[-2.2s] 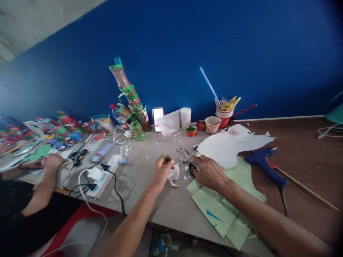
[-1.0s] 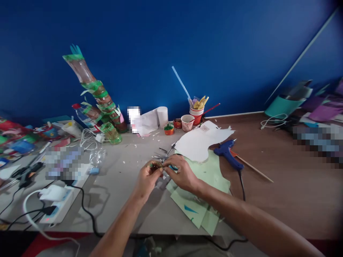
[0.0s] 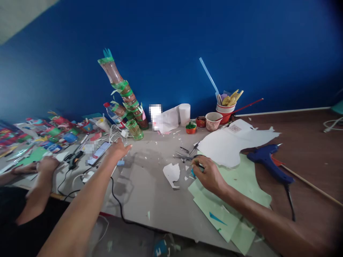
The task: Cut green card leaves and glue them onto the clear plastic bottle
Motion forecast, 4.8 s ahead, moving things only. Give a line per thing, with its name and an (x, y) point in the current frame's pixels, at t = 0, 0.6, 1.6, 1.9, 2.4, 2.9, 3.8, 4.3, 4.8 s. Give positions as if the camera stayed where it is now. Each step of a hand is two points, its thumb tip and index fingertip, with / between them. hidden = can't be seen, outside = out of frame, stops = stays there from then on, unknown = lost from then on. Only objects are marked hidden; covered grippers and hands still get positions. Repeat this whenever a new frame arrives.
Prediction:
clear plastic bottle top with blue cap: (123, 156) (144, 150) (174, 167) (176, 166) (178, 167) (173, 161) (177, 161) (168, 159) (162, 155)
small pale green card leaf: hidden hidden (190, 152) (190, 158) (201, 152) hidden hidden hidden hidden
left hand: (131, 145)/(122, 141) (141, 149)/(144, 145) (166, 155)/(182, 164) (165, 155)/(182, 161) (169, 159)/(182, 164) (166, 157)/(175, 157) (171, 160)/(175, 152) (162, 159)/(174, 158) (158, 157)/(169, 155)
right hand: (195, 165)/(193, 169) (196, 165)/(193, 168) (196, 160)/(196, 164) (201, 158)/(200, 161) (203, 153)/(204, 155) (197, 160)/(195, 162) (196, 164)/(193, 166) (196, 162)/(193, 164) (191, 171)/(188, 173)

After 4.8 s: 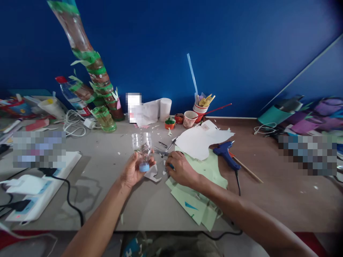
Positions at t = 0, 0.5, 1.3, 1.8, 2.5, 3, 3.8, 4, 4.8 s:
clear plastic bottle top with blue cap: (143, 149) (129, 146) (131, 147) (131, 147) (134, 147) stops
left hand: (137, 152)/(149, 150) (124, 145)/(135, 143) (127, 146)/(137, 147) (128, 146)/(137, 146) (129, 149)/(140, 147) (130, 149)/(140, 147) stops
right hand: (169, 166)/(166, 168) (153, 168)/(152, 169) (154, 168)/(152, 169) (154, 169)/(154, 170) (190, 153)/(184, 154) (180, 156)/(178, 153) (187, 148)/(185, 144) (192, 143)/(190, 140) (183, 155)/(179, 153)

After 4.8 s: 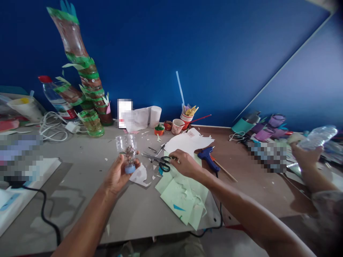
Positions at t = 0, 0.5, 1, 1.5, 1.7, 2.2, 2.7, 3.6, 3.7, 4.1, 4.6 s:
blue hot glue gun: (207, 156) (207, 155) (225, 152) (161, 155) (160, 155) (162, 157) (158, 161) (158, 161) (159, 161) stops
left hand: (124, 154)/(130, 152) (124, 155)/(134, 153) (124, 156)/(135, 153) (119, 154)/(132, 153) (119, 152)/(132, 154) (122, 152)/(133, 157) (124, 151)/(137, 156) stops
right hand: (172, 159)/(169, 158) (208, 164)/(211, 158) (225, 159)/(226, 151) (160, 172)/(160, 166) (154, 171)/(155, 166) (153, 170)/(155, 167) (154, 172)/(154, 168) (153, 172)/(154, 170) (153, 172)/(155, 171) stops

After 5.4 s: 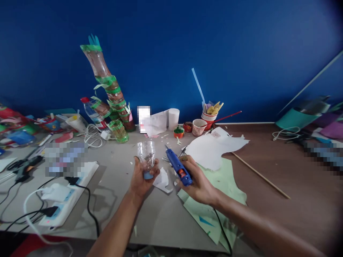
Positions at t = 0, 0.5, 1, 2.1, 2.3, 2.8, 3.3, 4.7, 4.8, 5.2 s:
blue hot glue gun: (178, 167) (202, 163) (207, 172) (205, 169) stops
small pale green card leaf: hidden hidden hidden hidden (162, 163) (150, 162) (149, 163) hidden hidden hidden
right hand: (179, 179)/(177, 171) (207, 173)/(206, 167) (214, 180)/(212, 168) (164, 180)/(164, 180) (164, 165)/(162, 168) (154, 158)/(153, 161) (154, 158)/(152, 160) (159, 154)/(158, 150) (164, 156)/(162, 152) (178, 173)/(171, 174)

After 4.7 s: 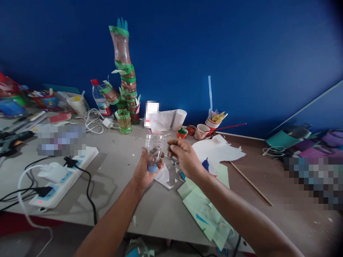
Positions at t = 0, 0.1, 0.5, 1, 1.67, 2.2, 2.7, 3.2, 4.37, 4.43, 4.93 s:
clear plastic bottle top with blue cap: (154, 152) (153, 152) (154, 151) (151, 150) (150, 150) (158, 151) (159, 150) (161, 152) (163, 155) stops
left hand: (144, 146)/(158, 152) (143, 146)/(157, 151) (143, 146)/(158, 151) (140, 145)/(156, 150) (139, 146)/(155, 149) (149, 147)/(159, 151) (164, 156)/(160, 153) (165, 159)/(159, 152) (166, 162)/(157, 150) stops
right hand: (172, 148)/(169, 144) (175, 150)/(172, 147) (183, 170)/(176, 170) (181, 169)/(177, 167) (166, 173)/(163, 173) (177, 169)/(178, 166) (186, 168)/(184, 165) (188, 164)/(188, 161) (185, 164)/(183, 159) stops

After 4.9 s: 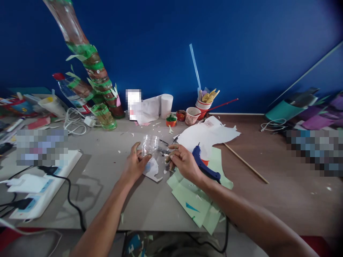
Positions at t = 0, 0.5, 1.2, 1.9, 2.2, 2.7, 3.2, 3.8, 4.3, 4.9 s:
clear plastic bottle top with blue cap: (150, 149) (143, 146) (146, 147) (148, 148) (149, 149) (150, 150) (141, 144) (137, 143) (137, 142) (140, 144)
small white paper scrap: (152, 170) (152, 170) (152, 170) (152, 170) (152, 170) (152, 170) (152, 170) (156, 160) (157, 152) (167, 143)
left hand: (150, 155)/(141, 143) (143, 151)/(136, 142) (145, 151)/(139, 143) (147, 153)/(141, 144) (149, 154)/(143, 144) (150, 153)/(144, 144) (141, 148)/(136, 142) (138, 147)/(133, 141) (137, 146)/(131, 140) (140, 148)/(135, 141)
right hand: (171, 156)/(170, 149) (170, 159)/(166, 154) (161, 169)/(159, 170) (164, 168)/(165, 170) (163, 166)/(164, 169) (169, 157)/(172, 156) (167, 163)/(166, 161) (167, 160)/(164, 162) (172, 156)/(164, 154) (163, 166)/(157, 164)

